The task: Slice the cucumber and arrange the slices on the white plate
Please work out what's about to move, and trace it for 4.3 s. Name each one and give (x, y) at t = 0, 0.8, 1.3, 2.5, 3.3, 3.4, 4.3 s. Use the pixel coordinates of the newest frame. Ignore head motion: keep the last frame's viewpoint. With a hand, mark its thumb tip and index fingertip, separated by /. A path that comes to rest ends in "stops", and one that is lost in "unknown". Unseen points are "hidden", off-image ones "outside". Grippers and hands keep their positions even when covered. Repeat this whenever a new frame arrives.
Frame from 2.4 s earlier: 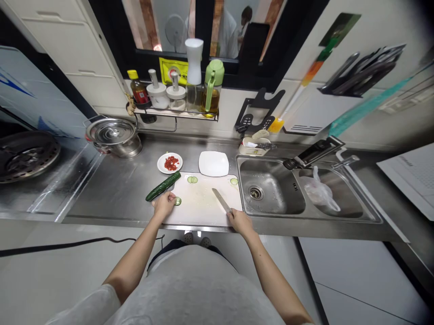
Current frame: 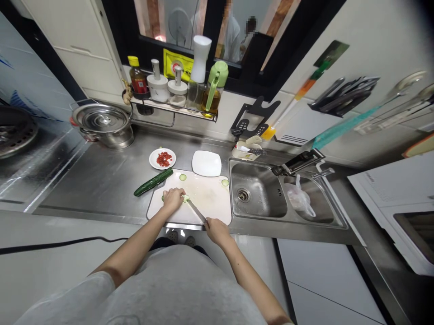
kitchen knife with black handle: (200, 216) (197, 213) (197, 213) (209, 206) stops
cucumber slice: (185, 198) (185, 198) (186, 198) (165, 192) hidden hidden hidden
cucumber slice: (183, 177) (183, 177) (183, 177) (183, 177) (183, 177) (184, 177) (187, 199)
left hand: (181, 197)/(185, 195) (181, 196)/(185, 195) (182, 196)/(185, 196) (163, 191)/(162, 189) (178, 183)/(181, 178) (182, 179)/(185, 174) (187, 198)/(191, 197)
right hand: (207, 223)/(206, 224) (203, 220)/(202, 220) (202, 219)/(201, 220) (213, 213)/(214, 214) stops

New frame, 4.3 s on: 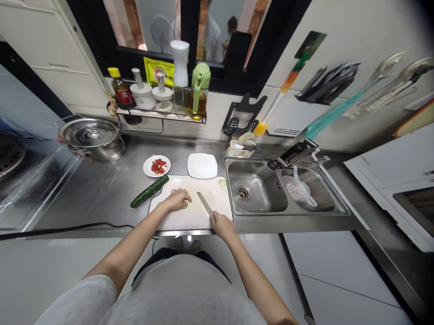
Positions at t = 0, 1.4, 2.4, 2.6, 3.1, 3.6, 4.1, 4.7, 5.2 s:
kitchen knife with black handle: (207, 208) (199, 217) (197, 216) (197, 216) (199, 218) (230, 209) (230, 203) (227, 202) (226, 202)
cucumber slice: (184, 204) (182, 203) (181, 204) (181, 204) (182, 204) (184, 205) (185, 205) (168, 205) (167, 206)
left hand: (185, 203)/(189, 202) (184, 207)/(184, 202) (184, 207)/(184, 202) (184, 207)/(184, 202) (183, 207)/(184, 202) (184, 205)/(184, 203) (184, 205)/(185, 204) (167, 203)/(167, 202) (163, 204)/(166, 202)
right hand: (213, 216)/(213, 217) (206, 225)/(206, 226) (205, 222)/(203, 222) (204, 222)/(204, 222) (205, 223)/(206, 223) (227, 208)/(228, 208) (230, 206)/(232, 204) stops

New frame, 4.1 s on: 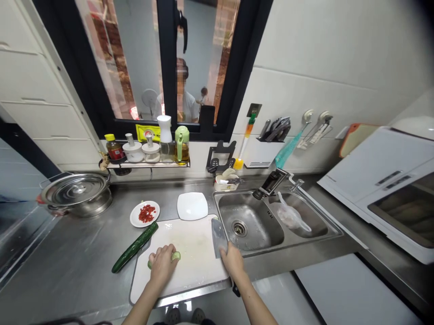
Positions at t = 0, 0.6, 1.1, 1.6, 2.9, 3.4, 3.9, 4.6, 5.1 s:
kitchen knife with black handle: (221, 245) (217, 244) (216, 244) (218, 234) stops
white square plate: (192, 206) (192, 206) (192, 206) (192, 206) (195, 207) (191, 233) (188, 249) stops
cucumber slice: (176, 255) (156, 260) (155, 261) hidden (153, 262) (153, 262) (153, 262) (154, 261) (155, 260)
left hand: (174, 256)/(175, 254) (154, 257)/(155, 256) (150, 259)/(154, 256) (174, 246)/(174, 246) (182, 212)/(177, 212) (173, 242)/(171, 239) (171, 259)/(169, 260) (164, 258)/(165, 247) (152, 266)/(154, 255)
right hand: (224, 247)/(227, 245) (221, 247)/(224, 245) (221, 246)/(225, 244) (218, 207)/(220, 202) (207, 205)/(209, 203) (208, 229)/(210, 230) (207, 244)/(206, 244) (206, 242)/(207, 238) (208, 242)/(208, 232)

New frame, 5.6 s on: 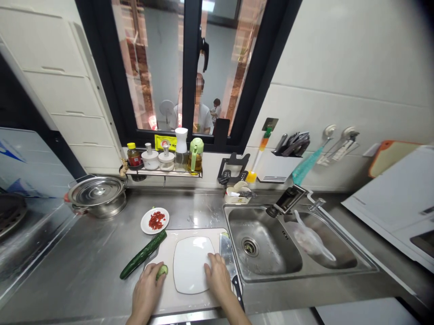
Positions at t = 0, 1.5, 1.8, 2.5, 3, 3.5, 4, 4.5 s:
cucumber slice: (162, 270) (190, 263) (194, 263) (193, 266) (191, 263) (190, 258) (193, 250) (191, 245)
left hand: (161, 272)/(163, 263) (188, 255)/(192, 253) (191, 257)/(194, 256) (192, 256)/(192, 259) (189, 257)/(193, 255) (189, 257)/(188, 260) (191, 248)/(191, 251) (189, 243)/(188, 247)
right hand: (210, 263)/(208, 254) (190, 255)/(190, 257) (195, 257)/(194, 259) (193, 257)/(195, 260) (194, 256)/(194, 259) (192, 259)/(193, 260) (197, 251)/(195, 253) (194, 246)/(194, 247)

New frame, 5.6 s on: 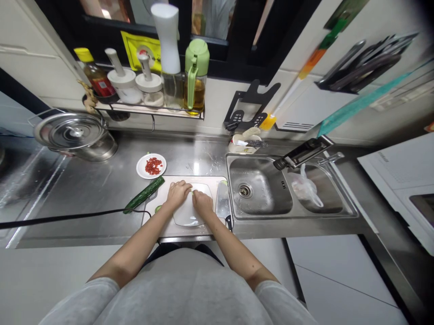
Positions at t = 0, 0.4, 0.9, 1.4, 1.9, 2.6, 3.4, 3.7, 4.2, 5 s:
left hand: (190, 188)/(192, 187) (190, 187)/(192, 187) (188, 187)/(190, 185) (189, 187)/(190, 185) (169, 195)/(169, 192) (158, 211)/(157, 209) (158, 211)/(159, 209) (158, 211)/(159, 207) (156, 213)/(160, 208) (156, 212)/(156, 212)
right hand: (194, 195)/(195, 194) (194, 195)/(195, 195) (194, 195)/(194, 195) (194, 195)/(194, 195) (209, 198)/(208, 195) (212, 210)/(209, 208) (208, 213)/(205, 211) (206, 214)/(203, 213) (168, 213)/(167, 210) (161, 212)/(162, 211)

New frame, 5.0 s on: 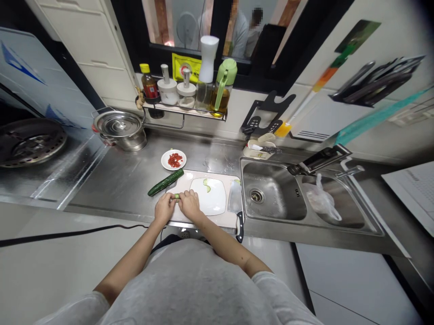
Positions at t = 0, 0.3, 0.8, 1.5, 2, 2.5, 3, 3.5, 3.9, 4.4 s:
cucumber slice: (176, 196) (180, 194) (193, 194) (198, 197) (198, 197) (199, 198) (200, 197) (205, 191) (207, 184) (207, 184)
left hand: (175, 199)/(175, 199) (175, 194)/(174, 191) (191, 193)/(190, 193) (193, 196)/(195, 195) (193, 197)/(195, 196) (199, 196)/(195, 192) (199, 195)/(195, 191) (203, 190)/(200, 187) (205, 186)/(205, 183) (205, 185)/(205, 184)
right hand: (180, 199)/(180, 198) (185, 193)/(184, 194) (195, 192)/(196, 194) (198, 195)/(198, 197) (199, 196)/(198, 198) (201, 196)/(203, 199) (201, 197)/(203, 199) (209, 190)/(210, 191) (212, 184)/(209, 184) (212, 183)/(210, 183)

